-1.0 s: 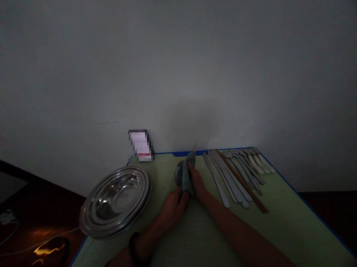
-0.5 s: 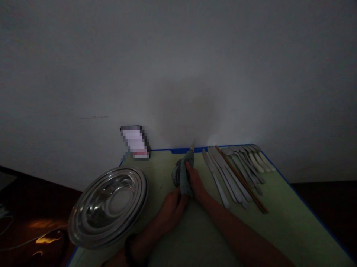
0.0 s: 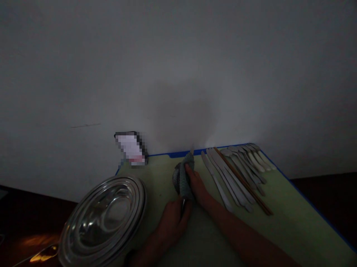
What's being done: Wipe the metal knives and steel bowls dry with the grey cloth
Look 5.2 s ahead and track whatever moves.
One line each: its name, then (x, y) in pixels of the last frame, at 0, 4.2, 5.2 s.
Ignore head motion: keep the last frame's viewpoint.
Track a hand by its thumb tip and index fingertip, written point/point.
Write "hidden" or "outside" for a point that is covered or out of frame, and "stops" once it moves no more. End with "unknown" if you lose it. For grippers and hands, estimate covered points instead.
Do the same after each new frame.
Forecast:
metal table knife: (187, 182) (186, 199) (185, 193)
grey cloth: (184, 177) (191, 173) (191, 171)
left hand: (191, 201)/(191, 209) (189, 219)/(188, 219) (186, 210)/(186, 218)
right hand: (186, 164)/(180, 173) (192, 163)/(190, 170) (191, 161)/(191, 172)

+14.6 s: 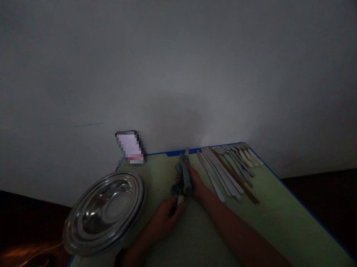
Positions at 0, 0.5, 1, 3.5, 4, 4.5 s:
metal table knife: (183, 182) (182, 179) (180, 177) (185, 194) (190, 189) (179, 178)
grey cloth: hidden (182, 175) (180, 173) (189, 175) (195, 163) (176, 182)
left hand: (185, 203)/(184, 211) (182, 195)/(183, 200) (181, 191)/(182, 201) (184, 219)/(184, 214) (192, 222)/(186, 215) (181, 201)/(176, 212)

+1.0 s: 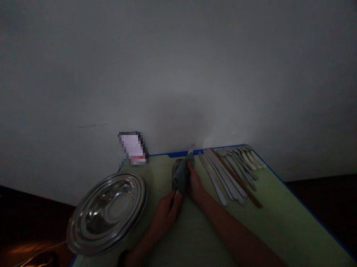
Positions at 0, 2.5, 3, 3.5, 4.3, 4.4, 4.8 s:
metal table knife: (181, 178) (187, 195) (192, 190) (180, 179) (188, 188) (186, 188) (181, 175)
grey cloth: (181, 174) (191, 176) (196, 165) (178, 183) (195, 159) (192, 163) (178, 179)
left hand: (182, 193)/(183, 202) (186, 220)/(186, 215) (193, 224)/(187, 217) (182, 202)/(178, 213) (185, 206)/(184, 215) (184, 205)/(183, 216) (183, 200)/(180, 213)
right hand: (186, 161)/(179, 165) (194, 155)/(190, 167) (205, 149)/(197, 153) (180, 169)/(179, 179) (207, 146)/(199, 149) unknown

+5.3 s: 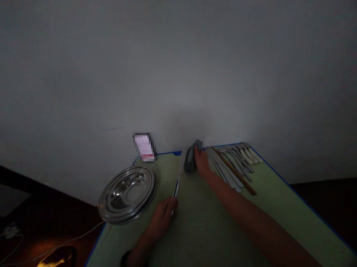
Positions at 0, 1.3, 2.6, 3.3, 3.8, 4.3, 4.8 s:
metal table knife: (177, 182) (220, 163) hidden hidden hidden hidden hidden
grey cloth: (192, 156) (185, 165) (185, 165) (177, 172) (177, 177) (177, 177) (188, 176)
small steel bowl: (129, 191) (129, 191) (129, 191) (136, 177) (142, 166) (182, 155) (166, 165)
left hand: (176, 196)/(174, 212) (216, 172)/(210, 161) (180, 159)/(182, 158) unknown
right hand: (192, 146)/(190, 153) (220, 159)/(213, 152) (213, 177)/(208, 165) (193, 184)/(187, 173) (189, 170)/(186, 163) (194, 156)/(192, 146) (190, 164)/(182, 162)

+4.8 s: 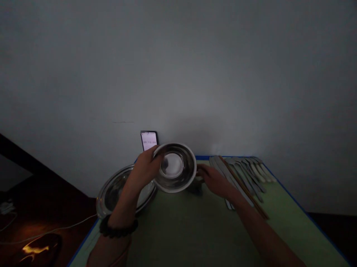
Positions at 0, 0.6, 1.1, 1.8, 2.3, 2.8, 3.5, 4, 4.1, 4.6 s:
grey cloth: (195, 184) (205, 159) (217, 147) (229, 147) (197, 167) (203, 177) (205, 177) (205, 165) (211, 163) (213, 165)
small steel bowl: (173, 168) (170, 162) (174, 170) (175, 172) (196, 180) (200, 191) (202, 191) (192, 157) (196, 156) (202, 179)
left hand: (163, 153)/(168, 151) (164, 149)/(168, 143) (171, 152)/(175, 148) (173, 154)/(176, 150) (189, 154)/(195, 153) (200, 166)/(205, 172) (196, 172)/(205, 161) (182, 151)/(178, 142) (188, 156)/(181, 142) (205, 171)/(206, 156)
right hand: (198, 171)/(189, 167) (209, 164)/(206, 165) (226, 152)/(224, 146) (236, 143)/(235, 141) (199, 171)/(192, 156) (201, 169)/(198, 162) (199, 170)/(201, 166) (207, 157)/(208, 151) (207, 158)/(210, 152) (211, 164)/(211, 156)

